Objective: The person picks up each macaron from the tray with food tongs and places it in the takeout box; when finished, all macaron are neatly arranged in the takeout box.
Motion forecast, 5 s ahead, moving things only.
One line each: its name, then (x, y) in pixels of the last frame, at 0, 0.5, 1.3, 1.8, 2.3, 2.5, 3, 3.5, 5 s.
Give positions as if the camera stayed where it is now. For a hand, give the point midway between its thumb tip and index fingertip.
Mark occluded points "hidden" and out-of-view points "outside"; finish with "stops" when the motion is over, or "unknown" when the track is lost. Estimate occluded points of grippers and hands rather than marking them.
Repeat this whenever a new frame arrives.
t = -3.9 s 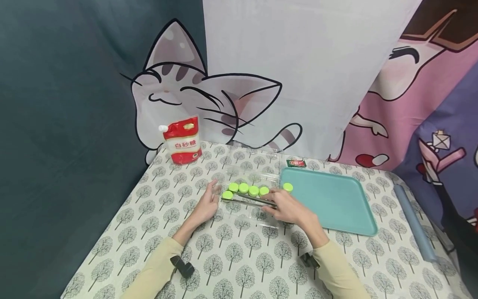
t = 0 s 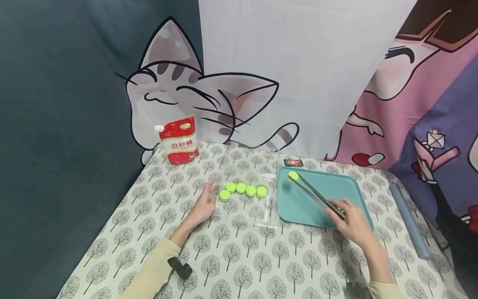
metal food tongs: (322, 199) (312, 193) (273, 199) (268, 202) (274, 201) (284, 201) (320, 196) (359, 204) (385, 231)
green macaron: (294, 176) (278, 170) (241, 190) (237, 197) stops
right hand: (328, 207) (316, 200) (278, 205) (274, 206) (279, 208) (289, 208) (324, 204) (364, 211) (391, 239)

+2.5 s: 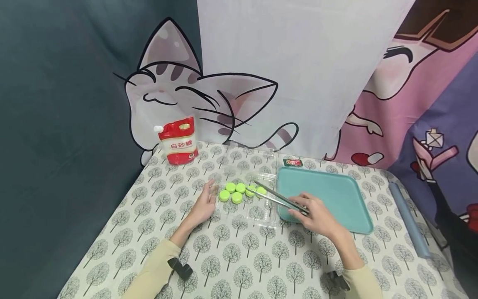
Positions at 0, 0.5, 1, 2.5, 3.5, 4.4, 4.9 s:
metal food tongs: (284, 201) (319, 196) (358, 203) (384, 230) hidden (385, 239) (385, 239)
right hand: (289, 207) (323, 204) (363, 210) (391, 238) unknown

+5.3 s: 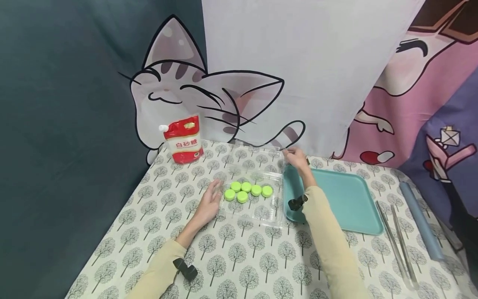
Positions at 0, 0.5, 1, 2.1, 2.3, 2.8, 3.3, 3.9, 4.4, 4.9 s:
left hand: (219, 186) (218, 186) (218, 185) (207, 180) (206, 182) (209, 193) (212, 202) (215, 209) stops
right hand: (287, 149) (294, 135) (296, 130) (294, 197) (292, 205) (290, 217) (287, 222) (289, 217) (285, 224) (285, 225)

